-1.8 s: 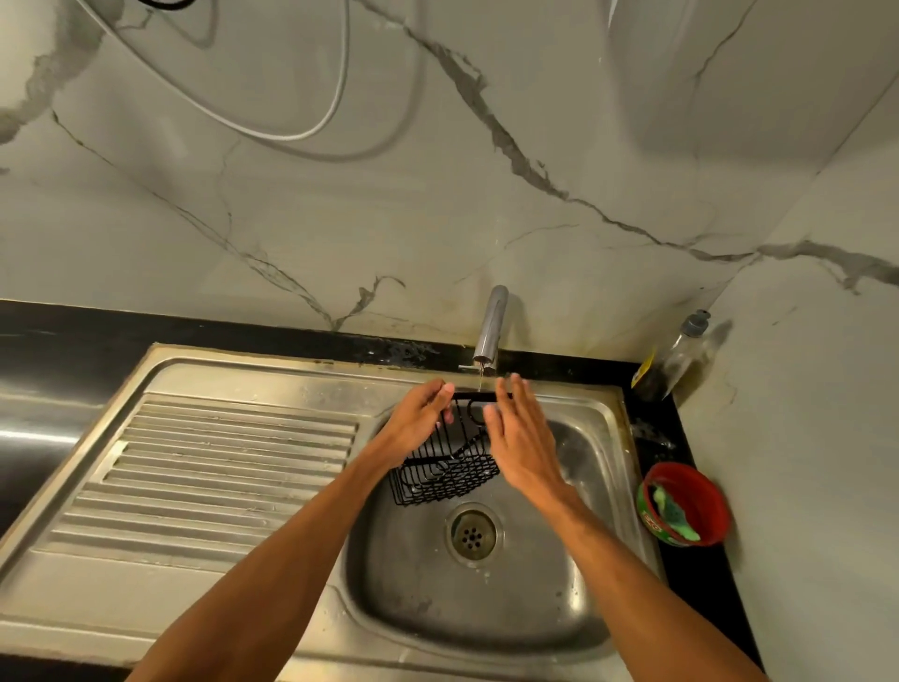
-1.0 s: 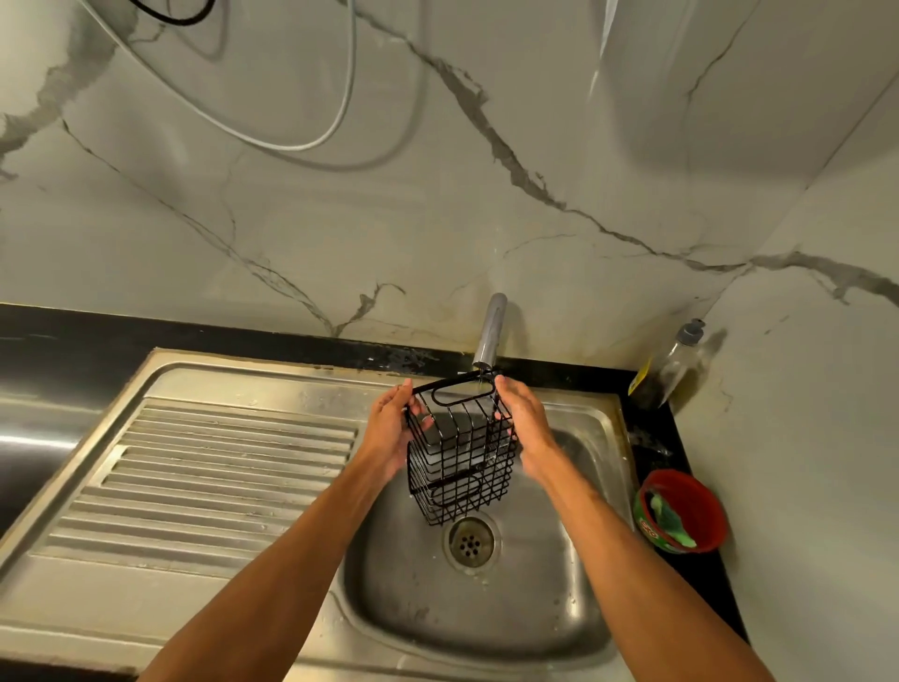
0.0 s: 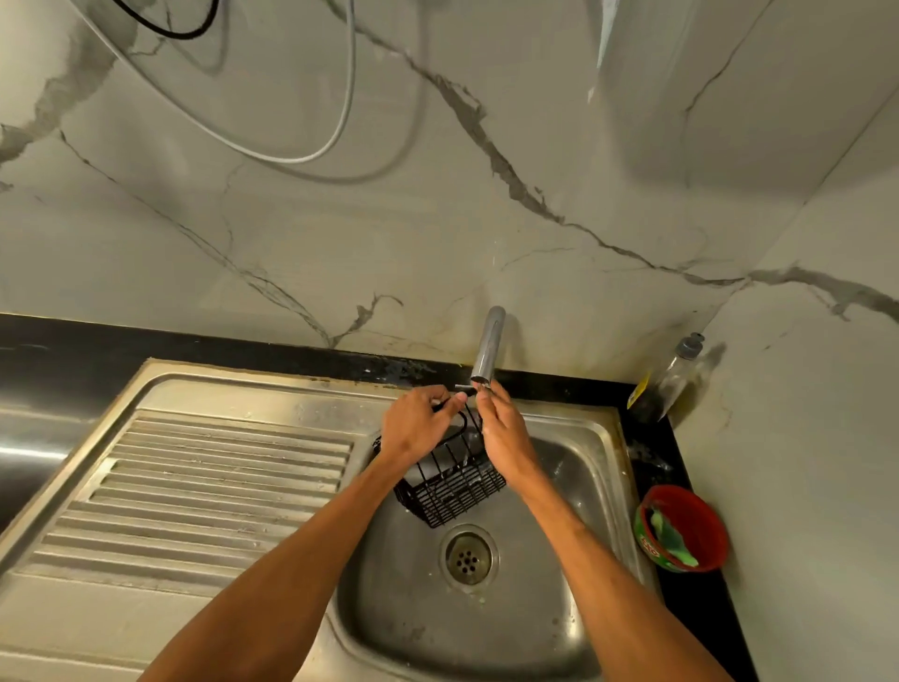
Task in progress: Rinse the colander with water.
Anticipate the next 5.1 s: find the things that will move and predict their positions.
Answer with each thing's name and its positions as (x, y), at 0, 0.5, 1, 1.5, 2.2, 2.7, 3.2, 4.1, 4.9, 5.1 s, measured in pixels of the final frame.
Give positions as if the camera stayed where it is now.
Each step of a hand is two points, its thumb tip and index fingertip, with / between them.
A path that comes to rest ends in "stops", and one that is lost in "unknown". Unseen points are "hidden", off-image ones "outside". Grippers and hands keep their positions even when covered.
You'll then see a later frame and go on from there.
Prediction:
black wire basket colander: (449, 467) (459, 468) (477, 449) (477, 456) (462, 454) (459, 455) (447, 467) (451, 460) (438, 424) (436, 409)
left hand: (463, 391)/(447, 416) (448, 403)/(422, 441) (455, 400)/(438, 418) (445, 412)/(438, 430) (426, 400)/(411, 418) (408, 411)/(387, 431) (383, 432)/(384, 443) (446, 426)/(424, 408) (431, 413)/(399, 405) (429, 410)/(394, 405)
right hand: (476, 392)/(465, 381) (470, 411)/(458, 391) (461, 405)/(467, 417) (472, 421)/(482, 386) (467, 413)/(477, 379) (529, 405)/(552, 397) (516, 402)/(521, 394) (465, 417)/(480, 378) (468, 448)/(481, 402) (456, 448)/(462, 402)

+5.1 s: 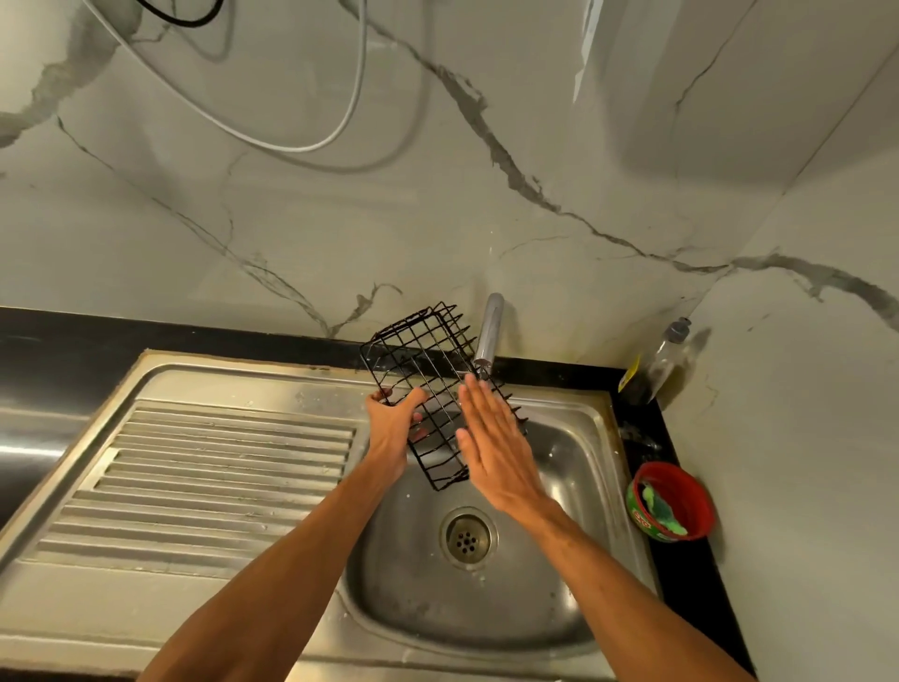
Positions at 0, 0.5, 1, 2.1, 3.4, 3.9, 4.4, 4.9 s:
black wire basket colander: (438, 394) (429, 374) (426, 400) (465, 440) (470, 441) (479, 439) (470, 409) (445, 393)
left hand: (432, 394)/(396, 390) (431, 394)/(405, 406) (416, 420)/(420, 427) (435, 382)/(423, 409) (450, 430)/(430, 405) (440, 399)/(441, 407) (424, 379)/(421, 381) (404, 373)/(376, 360)
right hand: (460, 429)/(465, 385) (433, 433)/(442, 387) (502, 393)/(515, 390) (466, 429)/(504, 366) (455, 420)/(481, 381) (445, 433)/(439, 402) (481, 402)/(470, 399) (455, 461)/(453, 450)

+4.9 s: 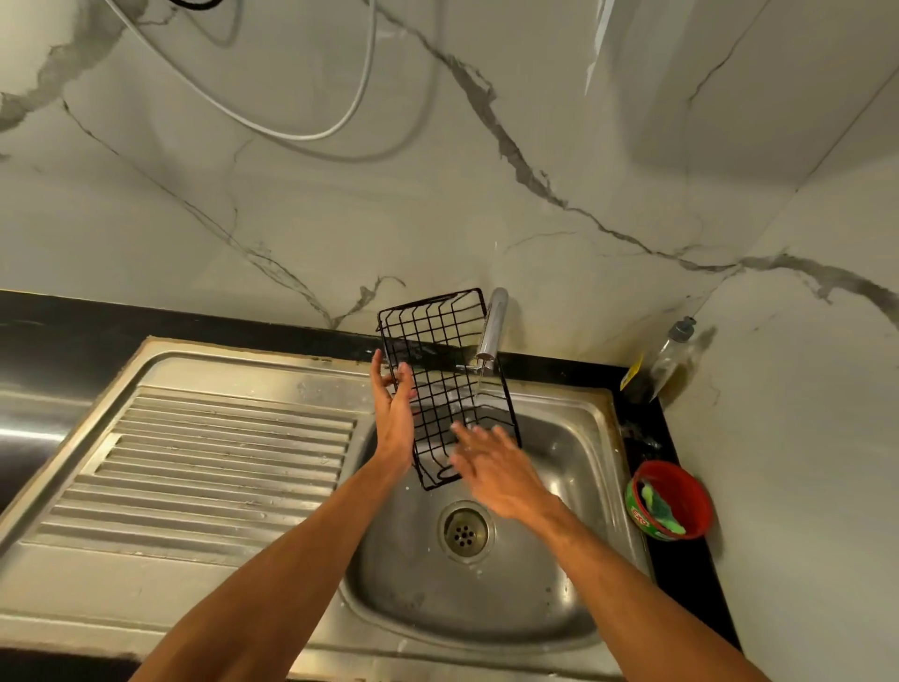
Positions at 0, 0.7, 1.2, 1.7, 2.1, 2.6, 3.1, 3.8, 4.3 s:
black wire basket colander: (447, 387) (430, 351) (434, 350) (402, 378) (441, 389) (458, 403) (468, 387) (487, 389) (500, 389)
left hand: (406, 366)/(378, 352) (396, 347)/(358, 324) (403, 349)/(358, 331) (382, 404)/(338, 407) (377, 405)/(356, 409) (387, 398)/(393, 388) (401, 389)/(398, 373) (418, 401)/(414, 383) (429, 409)/(435, 389)
right hand: (455, 455)/(453, 444) (436, 427)/(440, 413) (447, 427)/(446, 425) (465, 411)/(489, 407) (514, 423)/(513, 390) (510, 411)/(528, 376) (476, 417)/(481, 402) (477, 419)/(479, 416) (453, 443)/(457, 437)

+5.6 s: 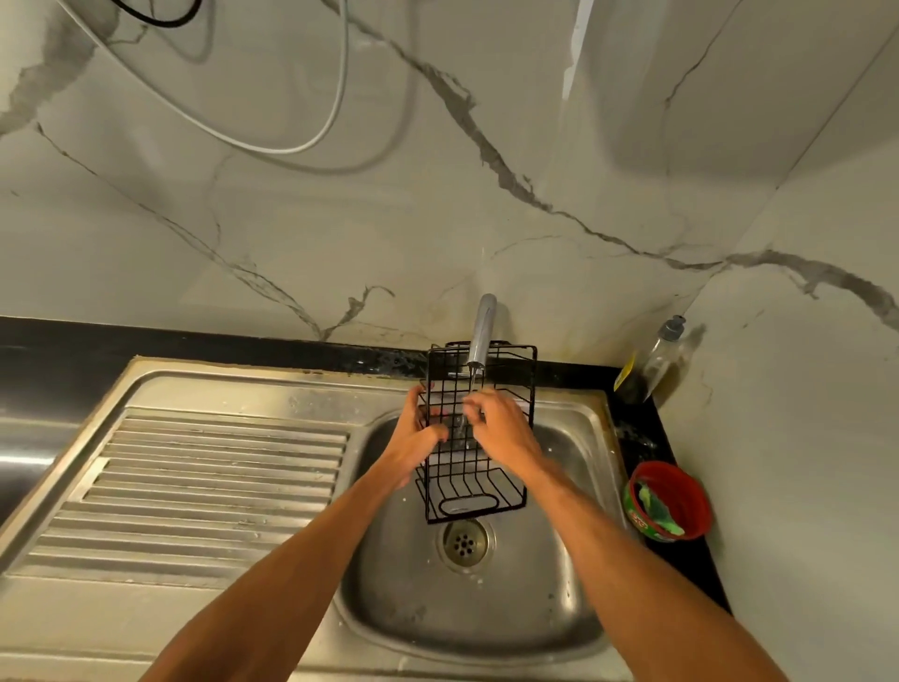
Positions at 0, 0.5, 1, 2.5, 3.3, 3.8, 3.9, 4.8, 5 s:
black wire basket colander: (476, 430) (449, 405) (434, 395) (431, 371) (458, 404) (466, 451) (471, 456) (472, 440) (478, 435)
left hand: (448, 439)/(436, 390) (429, 418)/(407, 374) (415, 411)/(388, 375) (404, 408)/(399, 393) (431, 430)/(435, 436) (410, 445)/(407, 425) (408, 453)/(410, 421) (462, 453)/(450, 392) (466, 441)/(452, 389)
right hand: (467, 410)/(460, 400) (463, 418)/(455, 422) (441, 461)/(434, 452) (458, 432)/(455, 445) (529, 443)/(528, 419) (537, 447)/(529, 428) (530, 442)/(529, 426) (461, 395)/(463, 368) (453, 419)/(463, 380)

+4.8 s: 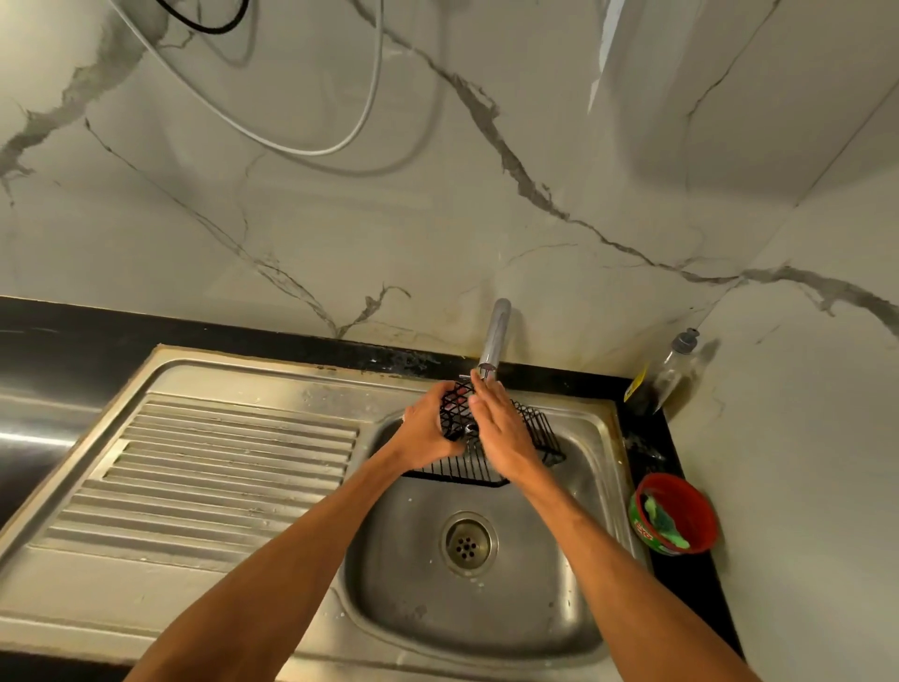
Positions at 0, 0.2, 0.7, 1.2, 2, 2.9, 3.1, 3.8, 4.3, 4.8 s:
black wire basket colander: (480, 440) (487, 436) (476, 428) (450, 427) (445, 446) (475, 485) (473, 498) (469, 462) stops
left hand: (470, 453)/(461, 392) (475, 441)/(463, 390) (457, 430)/(439, 385) (480, 417)/(470, 377) (478, 416)/(454, 380) (494, 560)/(516, 462) (476, 440)/(460, 418) (466, 447)/(431, 409) (466, 461)/(441, 401) (460, 456)/(434, 404)
right hand: (472, 395)/(475, 369) (464, 419)/(475, 381) (453, 430)/(456, 388) (481, 407)/(478, 391) (490, 377)/(475, 374) (485, 458)/(488, 486) (490, 470)/(500, 485) (466, 439)/(468, 396) (454, 410)/(472, 371) (477, 420)/(492, 385)

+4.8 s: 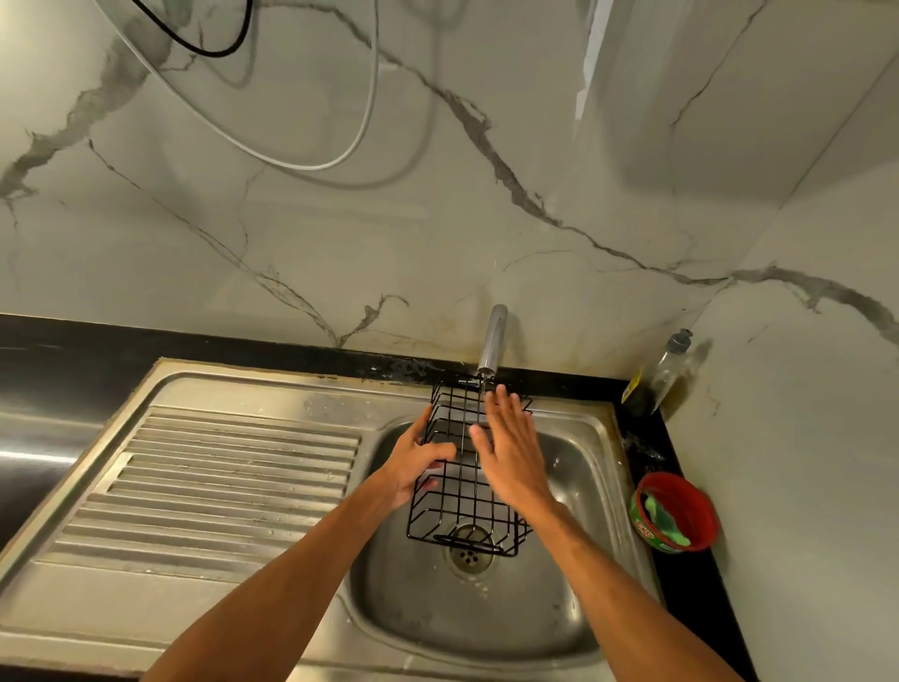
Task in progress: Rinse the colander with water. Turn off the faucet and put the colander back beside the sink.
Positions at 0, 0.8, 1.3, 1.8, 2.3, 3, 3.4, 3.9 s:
black wire basket colander: (471, 467) (450, 508) (450, 504) (451, 489) (448, 489) (389, 494) (271, 473) (213, 465)
left hand: (461, 459)/(435, 409) (433, 507)/(407, 460) (433, 505)/(416, 454) (431, 491)/(413, 443) (431, 492)/(409, 443) (365, 484)/(351, 438) (238, 459)/(243, 421) (173, 460)/(190, 432)
right hand: (477, 424)/(491, 389) (496, 420)/(494, 403) (463, 384)/(472, 371) (473, 374)/(479, 367) (483, 402)/(491, 389) (424, 451)/(455, 425) (300, 428)/(349, 405) (232, 422)/(285, 406)

